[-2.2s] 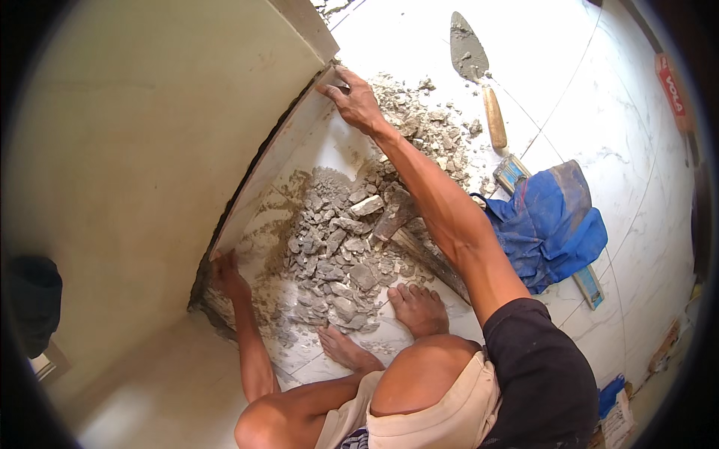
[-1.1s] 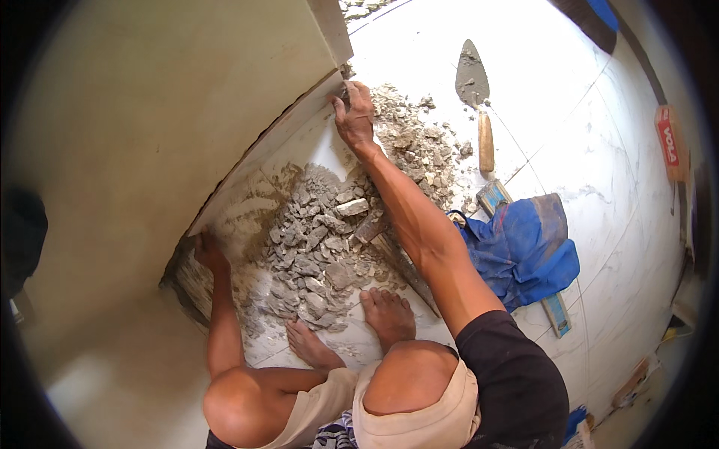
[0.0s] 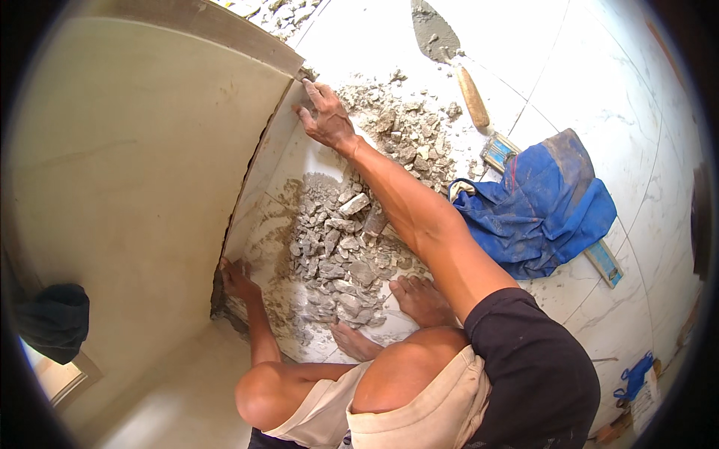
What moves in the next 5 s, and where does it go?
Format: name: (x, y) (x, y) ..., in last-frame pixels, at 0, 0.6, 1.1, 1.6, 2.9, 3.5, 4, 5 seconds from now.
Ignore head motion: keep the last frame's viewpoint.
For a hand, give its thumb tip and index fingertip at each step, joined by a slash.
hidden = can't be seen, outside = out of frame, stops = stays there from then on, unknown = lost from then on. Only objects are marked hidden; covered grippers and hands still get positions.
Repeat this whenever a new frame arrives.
white marble-patterned tile strip: (261, 171) (261, 177) (263, 180) (272, 170) (268, 173) (270, 171) (275, 190) (511, 230)
left hand: (225, 261)/(228, 258) (232, 261)/(231, 256) (232, 257)/(238, 260) (237, 248)/(247, 254) (236, 246)/(246, 258) (237, 241)/(249, 256) (234, 261)/(247, 270) (426, 198)/(414, 193)
right hand: (302, 111)/(309, 82) (305, 106)/(311, 80) (302, 109)/(314, 76) (308, 103)/(321, 74) (304, 101)/(315, 76) (305, 99)/(315, 77) (316, 98)/(334, 81) (604, 269)/(602, 296)

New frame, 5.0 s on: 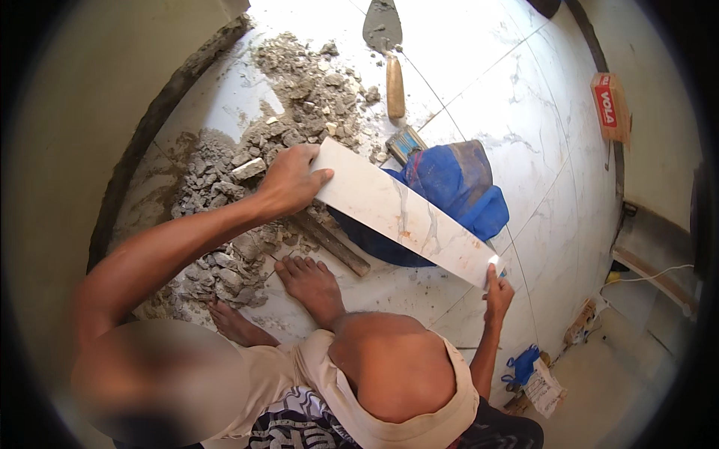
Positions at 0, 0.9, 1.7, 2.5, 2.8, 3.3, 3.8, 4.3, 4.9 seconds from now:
white marble-patterned tile strip: (407, 218) (441, 218) (421, 218) stops
hatchet with wooden handle: (320, 236) (320, 236) (320, 236) (319, 222) (307, 222) (287, 235) (275, 243) (205, 238) (178, 244)
short metal chisel: hidden hidden hidden hidden hidden (186, 272) (184, 263) (144, 238) (149, 174)
left hand: (329, 172)/(316, 166) (256, 157)/(255, 138) (202, 234)/(187, 202) (205, 283)/(201, 275) (210, 302)/(214, 290) (188, 272)/(181, 270) (185, 264)/(176, 261) (141, 233)/(149, 228) (140, 168)/(149, 163)
right hand: (492, 266)/(489, 290) (487, 278)/(488, 286) (311, 223)/(322, 205) (363, 255)/(370, 234) (337, 261)/(350, 238) (333, 260)/(360, 249) (293, 223)/(303, 218) (233, 191)/(241, 188) (188, 224)/(186, 237)

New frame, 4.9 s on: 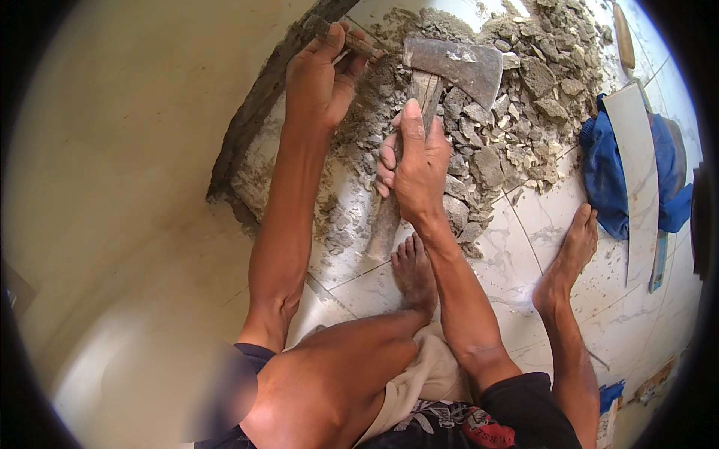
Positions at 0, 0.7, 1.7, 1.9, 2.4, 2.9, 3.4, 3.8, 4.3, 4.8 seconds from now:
hatchet with wooden handle: (416, 119) (395, 113) (443, 144) (427, 102) (485, 158) (394, 83) (504, 141) (445, 98) (420, 90) (396, 69)
short metal chisel: (346, 40) (346, 32) (343, 24) (337, 26) (343, 23) (348, 21) (341, 22) (357, 36) (360, 9) (362, 12)
left hand: (335, 28)/(345, 30) (327, 19)/(334, 18) (318, 13)/(327, 13) (316, 14)/(325, 13) (319, 13)/(327, 13) (328, 11)/(334, 9) (317, 9)/(325, 10) (335, 17)/(355, 23) outside outside
right hand: (415, 105)/(398, 127) (385, 104)/(378, 123) (422, 112)/(406, 115) (420, 96)/(400, 120) (451, 121)/(426, 126) (388, 80)/(383, 100) (448, 122)/(416, 123) (441, 89)/(427, 111) (411, 84)/(402, 108) (443, 80)/(404, 77)

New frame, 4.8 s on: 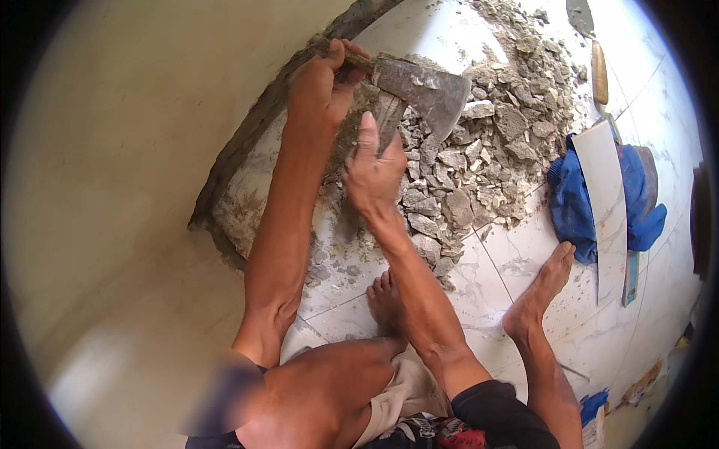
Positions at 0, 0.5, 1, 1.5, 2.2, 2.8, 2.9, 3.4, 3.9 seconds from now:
hatchet with wooden handle: (379, 130) (437, 143) (507, 197) (380, 118) (420, 145) (513, 190) (459, 153) (417, 120) (449, 150)
short metal chisel: (348, 57) (346, 53) (344, 56) (340, 53) (360, 57) (360, 44) (369, 42) (358, 48) (363, 55)
left hand: (333, 37)/(345, 39) (327, 35)/(338, 37) (325, 40)/(337, 40) (329, 35)/(338, 36) (351, 43)/(363, 50) (349, 28)/(360, 31) (351, 28)/(362, 32) (343, 29)/(354, 32) (351, 40)/(361, 44)
right hand: (420, 137)/(384, 130) (432, 134)/(408, 146) (512, 164)/(476, 158) (406, 118)/(393, 127) (417, 133)/(402, 159) (529, 179)/(473, 172) (454, 144)/(425, 150) (419, 111)/(399, 131) (446, 131)/(413, 153)

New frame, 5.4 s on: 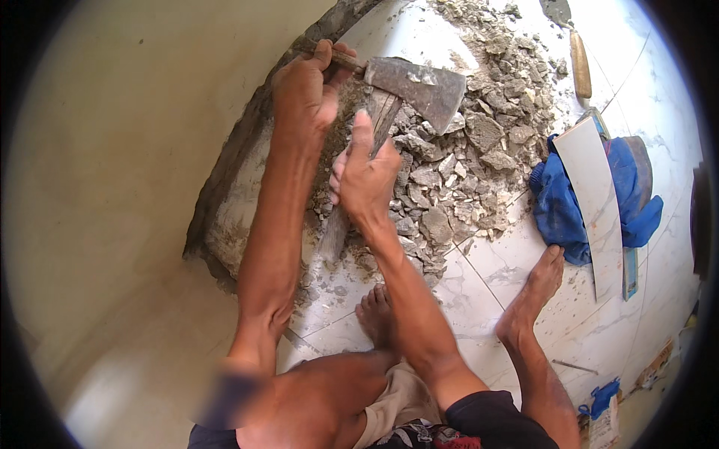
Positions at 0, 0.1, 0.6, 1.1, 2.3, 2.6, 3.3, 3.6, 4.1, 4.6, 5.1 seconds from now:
hatchet with wooden handle: (368, 135) (402, 133) (420, 154) (365, 173) (397, 200) (396, 195) (330, 204) (390, 209) (404, 232) (321, 191) (396, 233)
short metal chisel: (336, 57) (337, 57) (338, 73) (302, 92) (309, 84) (305, 90) (279, 124) (282, 121) (283, 118) stops
left hand: (320, 40)/(329, 41) (317, 42)/(327, 43) (319, 56)/(333, 59) (291, 79)/(297, 79) (287, 73)/(297, 73) (281, 76)/(290, 75) (265, 114)/(275, 112) (264, 110)/(274, 108) (265, 106)/(275, 106) (267, 102)/(274, 102) (262, 109)/(268, 109)
right hand: (397, 127)/(371, 141) (409, 125)/(382, 149) (423, 137)/(394, 163) (359, 164)/(350, 194) (365, 180)/(355, 185) (389, 172)/(358, 189) (320, 198)/(318, 215) (381, 202)/(358, 218) (397, 210)/(362, 222) (324, 187)/(324, 209) (366, 207)/(341, 219)

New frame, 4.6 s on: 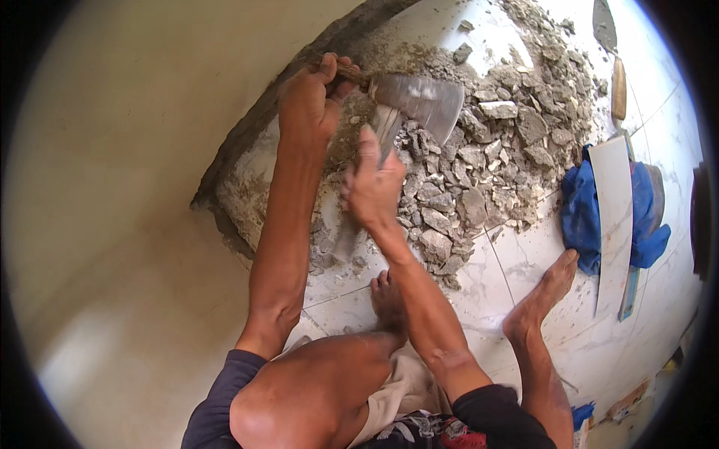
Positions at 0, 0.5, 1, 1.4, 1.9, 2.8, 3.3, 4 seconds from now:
hatchet with wooden handle: (375, 150) (452, 205) (389, 142) (425, 155) (471, 160) (374, 138) (399, 162) (346, 193)
short metal chisel: (342, 74) (343, 69) (337, 70) (339, 69) (345, 65) (328, 74) (339, 97) (308, 106)
left hand: (330, 51)/(335, 54) (322, 57)/(327, 59) (323, 55)/(328, 55) (321, 55)/(327, 56) (329, 52)/(332, 53) (322, 62)/(326, 64) (326, 79)/(336, 79) (294, 86)/(302, 88)
right hand: (384, 145)/(372, 171) (429, 173)/(393, 183) (393, 138)/(376, 158) (419, 133)/(394, 161) (473, 144)/(441, 166) (402, 126)/(389, 159) (392, 144)/(388, 173) (347, 183)/(339, 201)

